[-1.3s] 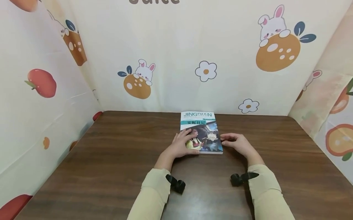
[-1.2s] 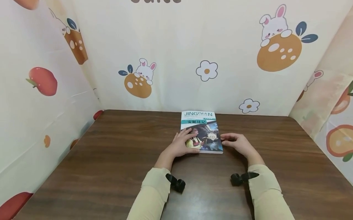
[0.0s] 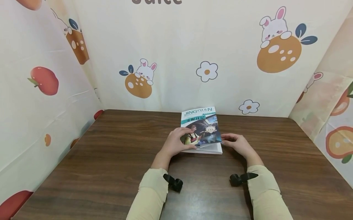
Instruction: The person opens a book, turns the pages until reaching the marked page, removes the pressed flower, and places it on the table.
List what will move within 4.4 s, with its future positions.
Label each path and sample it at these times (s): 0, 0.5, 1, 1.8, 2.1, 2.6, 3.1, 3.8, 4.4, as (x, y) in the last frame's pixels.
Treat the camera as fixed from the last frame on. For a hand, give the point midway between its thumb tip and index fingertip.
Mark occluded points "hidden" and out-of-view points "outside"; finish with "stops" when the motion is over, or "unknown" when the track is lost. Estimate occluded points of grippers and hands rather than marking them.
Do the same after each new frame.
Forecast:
paperback book with teal and white cover: (200, 130) (198, 131) (194, 129) (186, 128) (184, 130) stops
left hand: (195, 141) (185, 129) (174, 125) (151, 126) (148, 133) (148, 139) (160, 134) (190, 140) (189, 137)

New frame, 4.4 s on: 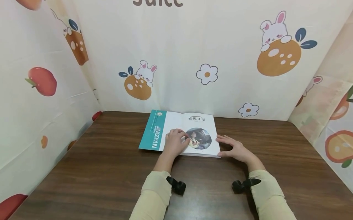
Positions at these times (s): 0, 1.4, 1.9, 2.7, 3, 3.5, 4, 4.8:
left hand: (189, 139) (207, 147) (206, 146) (198, 126) (187, 119) (168, 116) (152, 121) (144, 133)
right hand: (218, 147) (218, 142) (220, 137) (223, 134) (223, 134) unknown

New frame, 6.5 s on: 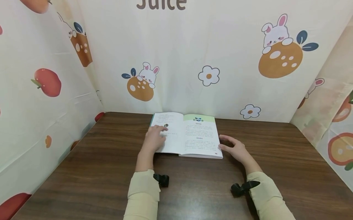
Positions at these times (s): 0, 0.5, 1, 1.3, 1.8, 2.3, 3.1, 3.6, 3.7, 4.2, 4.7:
left hand: (165, 134) (179, 136) (179, 136) (184, 136) (207, 145) (211, 148) (212, 148) (211, 146) (211, 145) (203, 134) (182, 124)
right hand: (221, 141) (218, 147) (218, 149) (217, 147) (218, 144) (218, 144) (218, 143) (224, 136) (224, 136) (222, 138) (220, 141)

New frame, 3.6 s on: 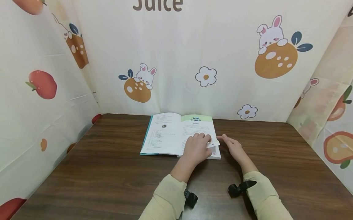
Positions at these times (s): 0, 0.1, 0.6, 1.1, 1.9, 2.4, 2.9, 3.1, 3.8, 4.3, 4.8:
left hand: (209, 146) (209, 145) (201, 134) (180, 125) (155, 130) (148, 136) (145, 143) (145, 145) stops

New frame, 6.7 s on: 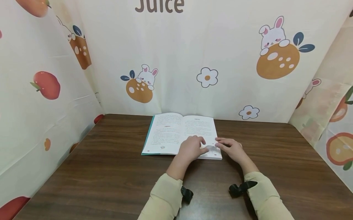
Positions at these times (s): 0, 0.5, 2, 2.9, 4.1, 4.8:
left hand: (207, 148) (208, 148) (177, 121) (151, 129) (144, 148) (144, 148)
right hand: (216, 145) (217, 142) (222, 136) (221, 138) stops

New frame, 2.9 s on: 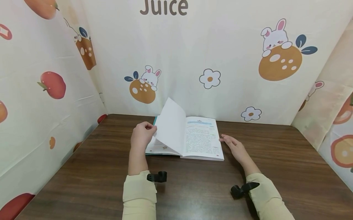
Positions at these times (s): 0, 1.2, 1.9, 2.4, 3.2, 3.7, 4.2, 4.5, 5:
left hand: (154, 129) (146, 148) (146, 148) (149, 141) (158, 135) (175, 135) (209, 153) (209, 153) (208, 149)
right hand: (223, 139) (222, 139) (222, 140) (219, 146) (218, 152) (218, 150) (218, 148) (218, 147) (224, 137)

